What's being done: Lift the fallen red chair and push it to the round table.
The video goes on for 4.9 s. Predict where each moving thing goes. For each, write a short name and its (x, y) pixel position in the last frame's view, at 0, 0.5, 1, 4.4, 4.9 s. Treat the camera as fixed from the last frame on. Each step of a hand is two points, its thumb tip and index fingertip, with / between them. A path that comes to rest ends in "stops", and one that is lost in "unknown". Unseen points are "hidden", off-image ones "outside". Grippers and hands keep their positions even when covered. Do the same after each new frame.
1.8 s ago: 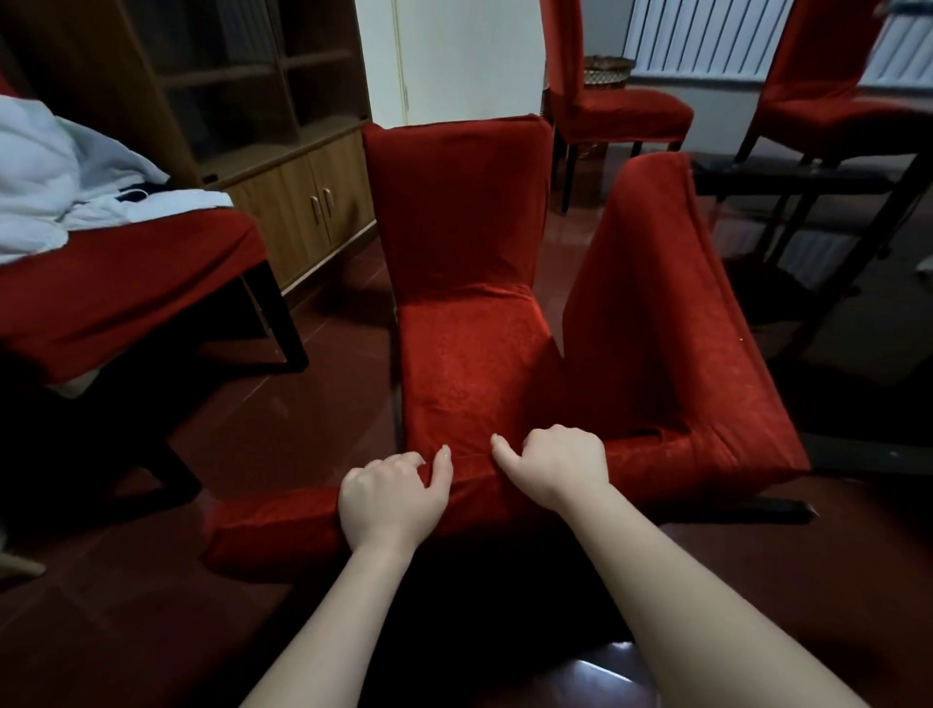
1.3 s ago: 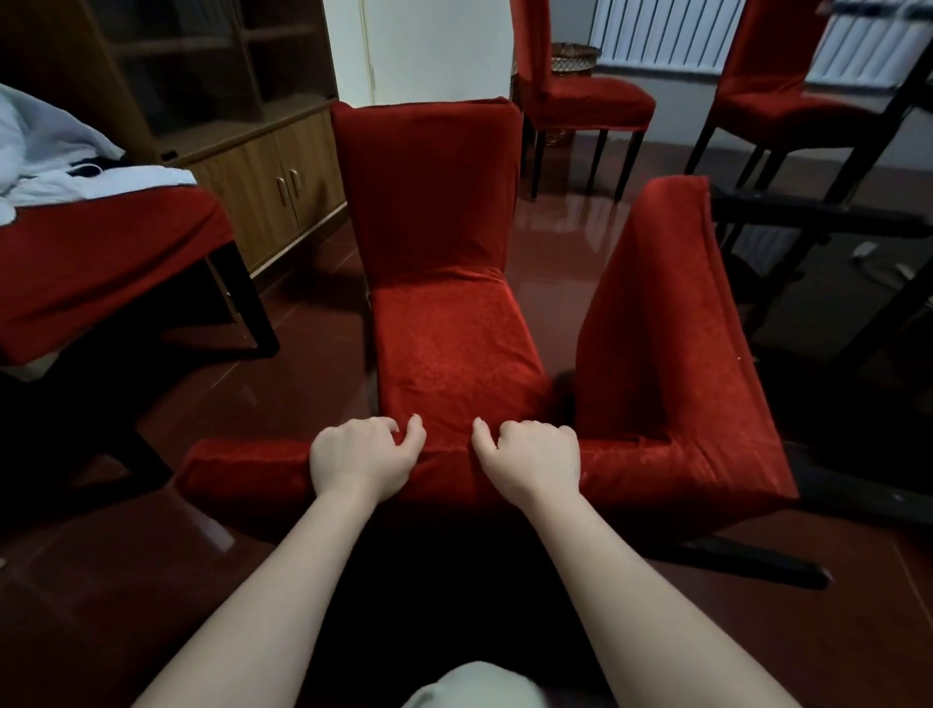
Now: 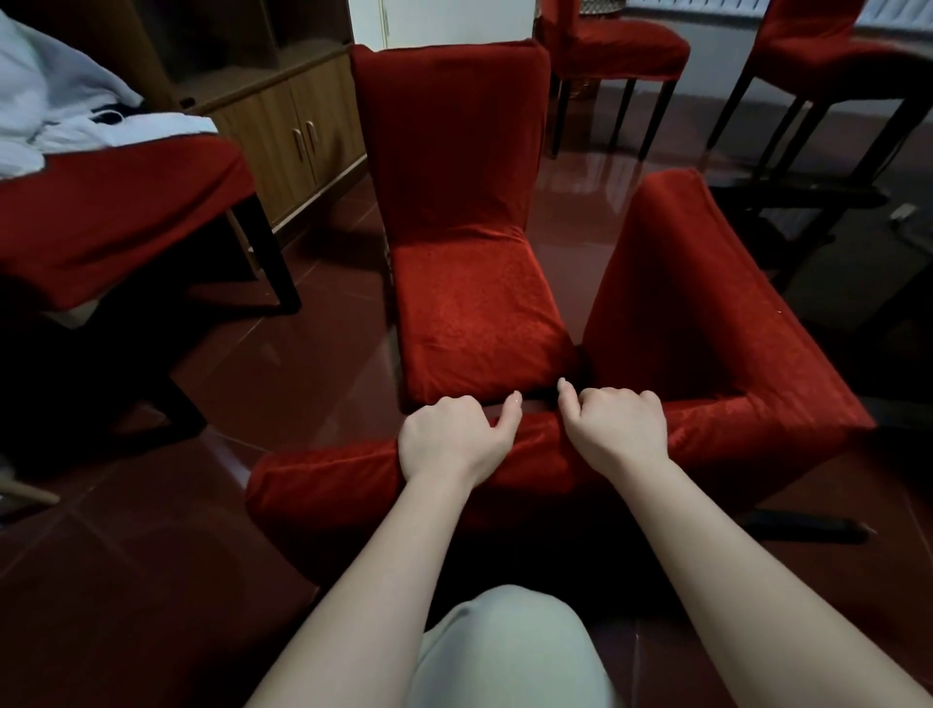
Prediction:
red covered dining chair: (692, 394) (704, 422) (702, 427) (599, 429) (748, 204)
left hand: (516, 394)/(471, 438) (492, 400)/(456, 438) (504, 429)/(468, 456) unknown
right hand: (564, 381)/(587, 426) (551, 405)/(578, 442) (559, 427)/(590, 457) (268, 458)/(322, 483) (381, 252)/(430, 324)

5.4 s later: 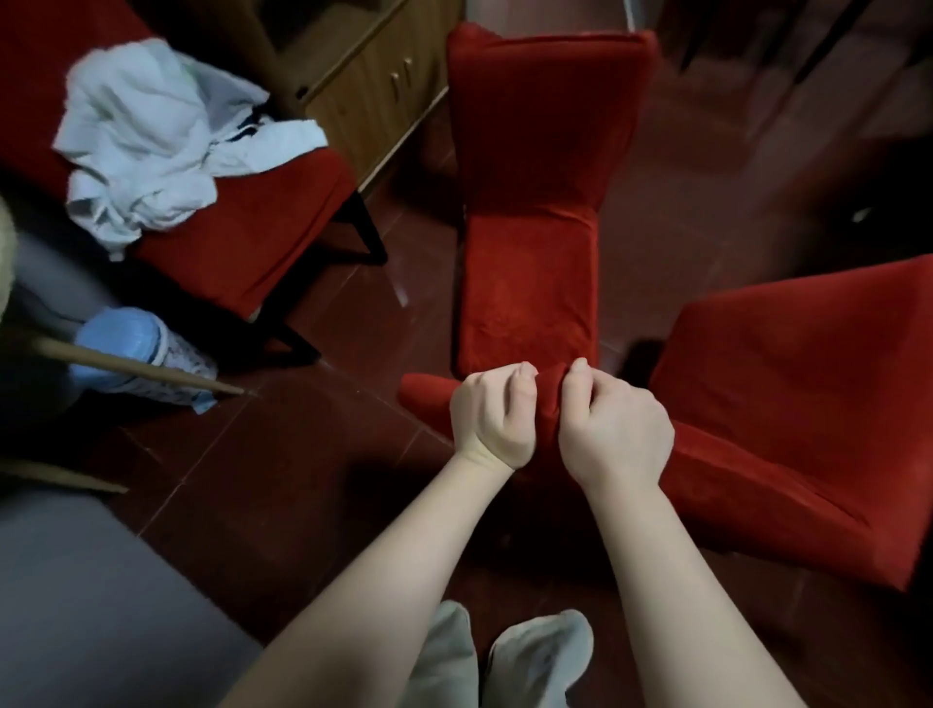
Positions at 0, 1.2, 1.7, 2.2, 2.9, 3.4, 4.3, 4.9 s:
red covered dining chair: (758, 445) outside outside outside outside (930, 694) (860, 357) (860, 357)

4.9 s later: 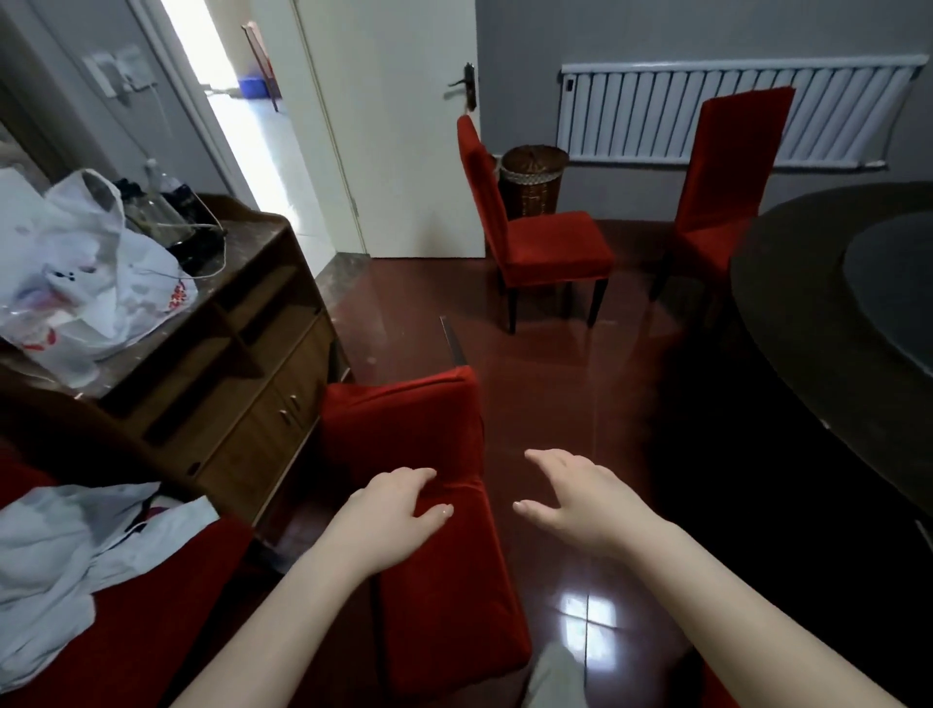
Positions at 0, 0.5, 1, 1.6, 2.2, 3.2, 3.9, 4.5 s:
left hand: (450, 500)/(433, 461) (511, 377)/(490, 354) (548, 299)/(532, 287) (500, 262)/(478, 258) (464, 313)/(437, 334) (522, 494)/(524, 519) (504, 543)/(514, 540) (494, 555)/(504, 550)
right hand: (512, 499)/(525, 442) (591, 370)/(590, 331) (609, 298)/(610, 275) (540, 250)/(528, 234) (479, 284)/(447, 288) (495, 453)/(485, 457) (489, 510)/(494, 511) (482, 526)/(499, 525)

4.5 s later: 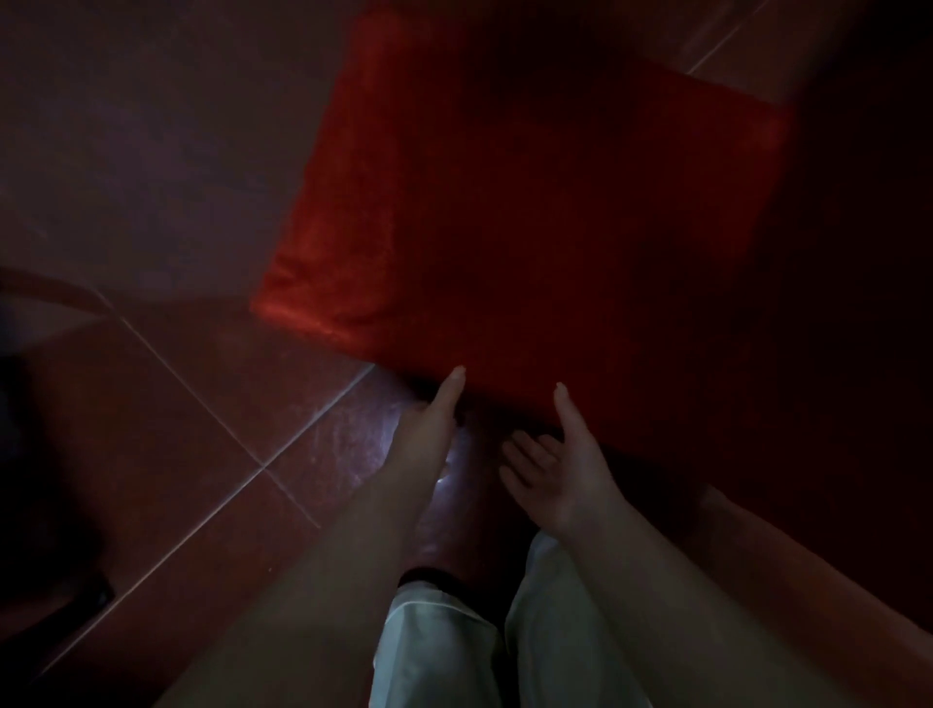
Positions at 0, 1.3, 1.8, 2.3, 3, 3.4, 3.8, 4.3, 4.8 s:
red covered dining chair: (685, 277) (656, 259) (713, 327) (753, 329) (789, 416) (828, 426) (873, 394) (895, 346) (874, 266)
left hand: (461, 364)/(464, 401) (477, 337)/(456, 346) (500, 419)/(499, 424) (486, 401)/(473, 428) (477, 567)/(449, 625) (484, 586)/(469, 637) (445, 519)/(440, 620) (370, 437)/(399, 513) (343, 341)/(408, 451)
right hand: (550, 382)/(531, 429) (543, 362)/(527, 362) (578, 432)/(557, 430) (584, 418)/(571, 453) (609, 572)/(597, 612) (654, 594)/(648, 634) (645, 522)/(625, 562) (612, 406)/(600, 474) (617, 252)/(586, 382)

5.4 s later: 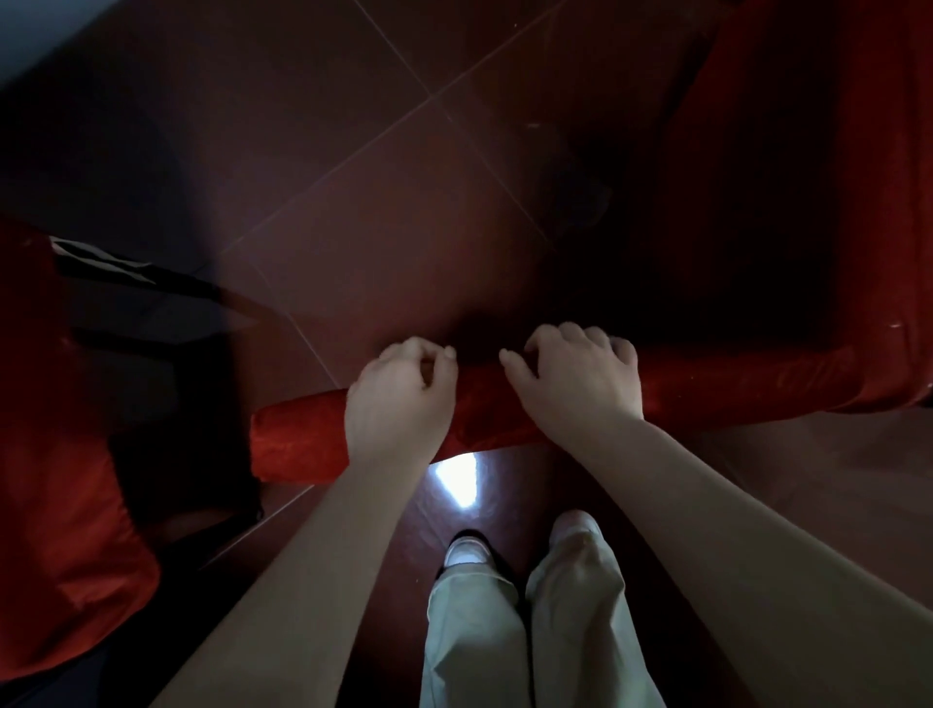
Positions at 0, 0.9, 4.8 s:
red covered dining chair: (744, 350) (646, 406) hidden
left hand: (449, 344)/(449, 361) (422, 389)/(409, 422) unknown
right hand: (505, 346)/(530, 350) (514, 379)/(536, 398) unknown

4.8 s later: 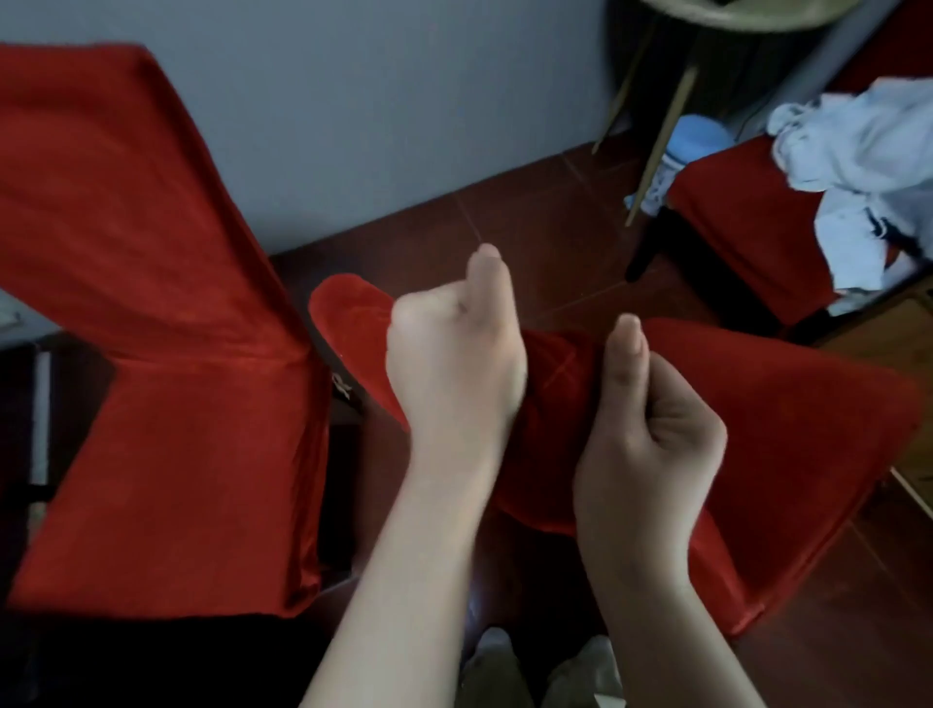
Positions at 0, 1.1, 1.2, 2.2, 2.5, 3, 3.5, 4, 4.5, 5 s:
left hand: (483, 245)/(508, 335) outside outside outside unknown
right hand: (631, 328)/(630, 438) outside outside unknown

